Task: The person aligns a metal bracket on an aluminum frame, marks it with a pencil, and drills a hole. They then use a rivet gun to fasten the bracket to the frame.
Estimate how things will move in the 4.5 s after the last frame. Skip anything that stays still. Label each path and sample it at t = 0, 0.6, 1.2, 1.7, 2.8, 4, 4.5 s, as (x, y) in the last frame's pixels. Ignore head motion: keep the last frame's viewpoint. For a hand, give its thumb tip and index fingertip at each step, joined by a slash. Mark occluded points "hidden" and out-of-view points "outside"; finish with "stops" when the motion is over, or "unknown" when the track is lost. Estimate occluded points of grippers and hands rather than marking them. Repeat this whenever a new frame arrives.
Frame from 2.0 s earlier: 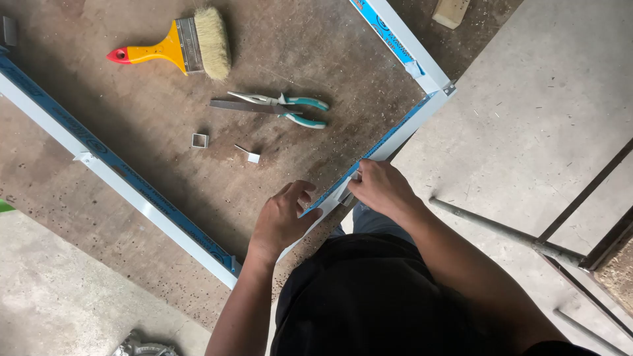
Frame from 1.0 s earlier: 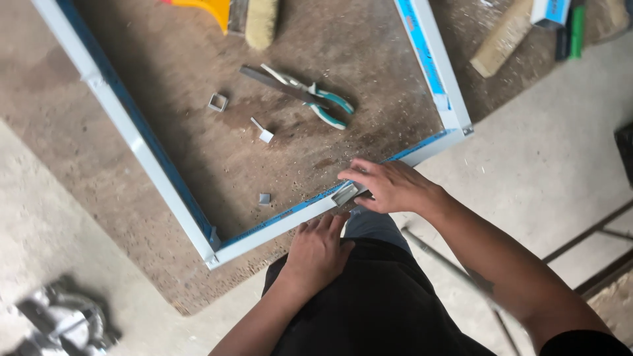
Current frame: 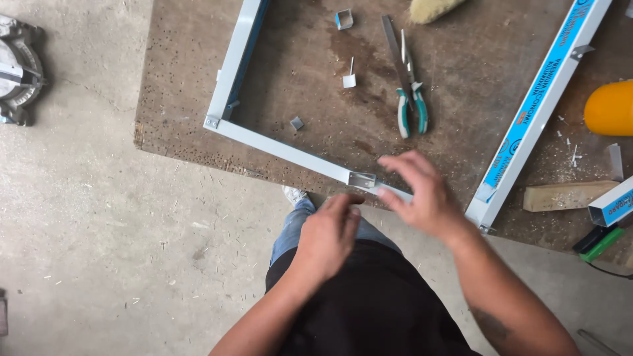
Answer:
left hand: (357, 214)/(364, 201) (350, 218)/(355, 182) (359, 209)/(354, 180) (360, 209)/(352, 177) (368, 207)/(357, 179) (353, 202)/(356, 182) (351, 197)/(358, 181)
right hand: (381, 192)/(379, 163) (360, 191)/(360, 171) (355, 186)/(357, 173) (355, 186)/(361, 173) (357, 183)/(359, 172) (363, 190)/(365, 171) (365, 192)/(370, 173)

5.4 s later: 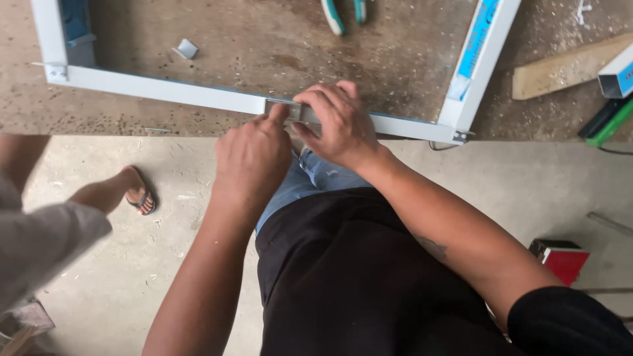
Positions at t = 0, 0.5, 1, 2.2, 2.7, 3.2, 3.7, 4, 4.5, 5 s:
left hand: (270, 130)/(283, 117) (274, 129)/(282, 122) (277, 127)/(283, 116) (284, 128)/(280, 109) (280, 134)/(277, 110) (285, 138)/(280, 109) (283, 138)/(282, 112) (282, 141)/(282, 112) (279, 140)/(281, 108) (279, 137)/(282, 111)
right hand: (292, 124)/(294, 99) (299, 121)/(299, 104) (298, 123)/(295, 102) (290, 117)/(288, 100) (289, 117)/(287, 100) (289, 118)/(287, 101) (286, 118)/(278, 99) (291, 122)/(284, 94) (297, 125)/(290, 86) (296, 129)/(291, 91)

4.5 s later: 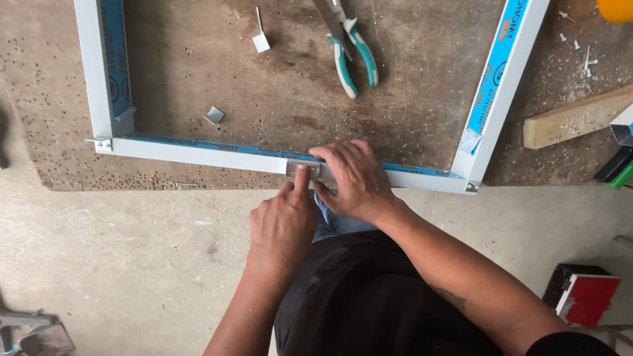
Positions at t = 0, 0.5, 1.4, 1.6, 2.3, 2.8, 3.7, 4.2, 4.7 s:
short yellow pencil: hidden hidden hidden hidden (318, 232) (319, 231) (321, 230) (320, 224) (322, 192)
left hand: (300, 200)/(302, 169) (300, 197)/(303, 172) (299, 196)/(301, 177) (297, 195)/(301, 177) (294, 202)/(298, 168) (313, 219)/(305, 173) (307, 203)/(304, 167) (322, 215)/(304, 168) (307, 199)/(303, 168)
right hand: (316, 183)/(311, 150) (315, 187)/(311, 154) (311, 182)/(309, 158) (311, 186)/(308, 156) (313, 215)/(304, 202) (315, 200)/(308, 199) (316, 216)/(312, 209) (309, 197)/(307, 198) (335, 188)/(330, 192)

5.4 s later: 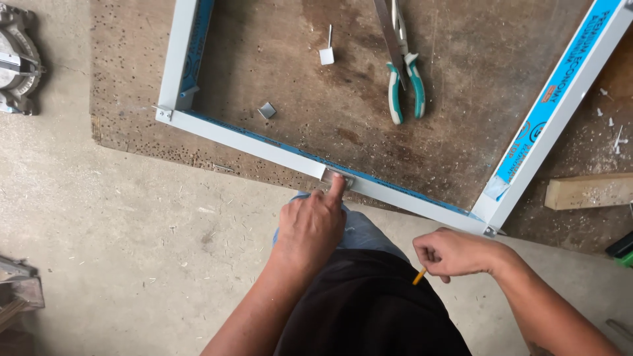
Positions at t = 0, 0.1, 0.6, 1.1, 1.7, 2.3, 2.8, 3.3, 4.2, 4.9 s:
short yellow pencil: (420, 275) (421, 278) (446, 256) (365, 150) (330, 165) (326, 171) (315, 176) (313, 178) (354, 185) (340, 180)
left hand: (331, 207)/(336, 183) (327, 208)/(335, 184) (329, 206)/(339, 178) (331, 203)/(339, 179) (338, 201)/(344, 176) (338, 201)/(346, 176) (343, 201)/(351, 177) (345, 202)/(353, 179) (327, 203)/(340, 181) (328, 205)/(342, 181)
right hand: (427, 266)/(431, 268) (430, 270)/(433, 271) (473, 270)/(466, 268) (350, 165)/(341, 156) (322, 173)/(322, 165) (319, 175)/(320, 171) (315, 179)/(315, 177) (314, 180)/(314, 181) (351, 188)/(348, 184) (342, 189)/(341, 185)

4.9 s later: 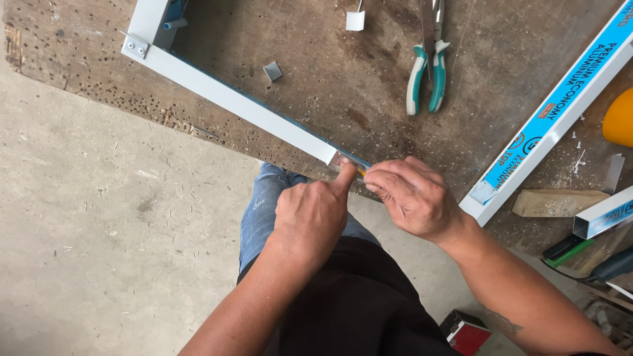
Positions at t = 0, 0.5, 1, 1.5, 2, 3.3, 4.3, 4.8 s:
small aluminum angle bracket: (340, 163) (342, 162) (342, 160) (343, 161) (354, 174) (351, 109) stops
rectangular aluminum tube offcut: (347, 162) (348, 162) (349, 163) (358, 169) (366, 179) (420, 125) stops
short yellow pencil: (363, 173) (363, 172) (424, 180) hidden hidden (431, 150) stops
dark teal corded drill: (615, 264) (615, 264) (615, 264) (615, 264) (615, 264) (615, 264) (628, 255) (548, 317)
left hand: (330, 195)/(346, 170) (331, 193)/(346, 172) (331, 192)/(344, 169) (336, 194)/(348, 169) (356, 221)/(369, 184) (340, 104)/(363, 86) (269, 121)/(265, 101) (298, 86)/(305, 81)
right hand: (368, 184)/(365, 180) (368, 184)/(362, 183) (431, 162)/(418, 167) (361, 197)/(367, 163) (362, 182)/(363, 166) (549, 189)/(596, 183) (597, 248)/(588, 232) unknown

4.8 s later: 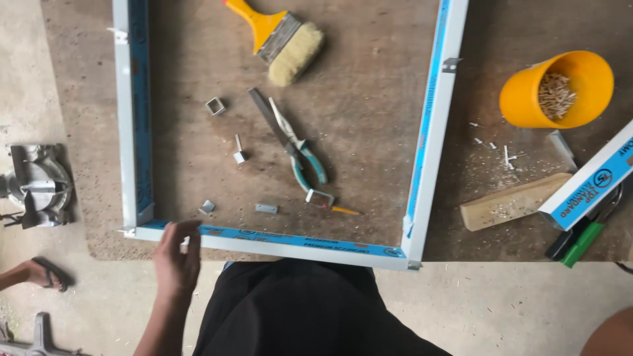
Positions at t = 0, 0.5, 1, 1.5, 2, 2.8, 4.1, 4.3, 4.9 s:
dark teal corded drill: (595, 337) outside outside outside outside outside (239, 335) (242, 337) (244, 341)
left hand: (194, 232)/(200, 226) (250, 265)/(250, 244) (264, 267)/(254, 245) (265, 261)/(255, 243) (266, 260)/(253, 242) (259, 255)/(251, 242) (252, 245)/(252, 243) stops

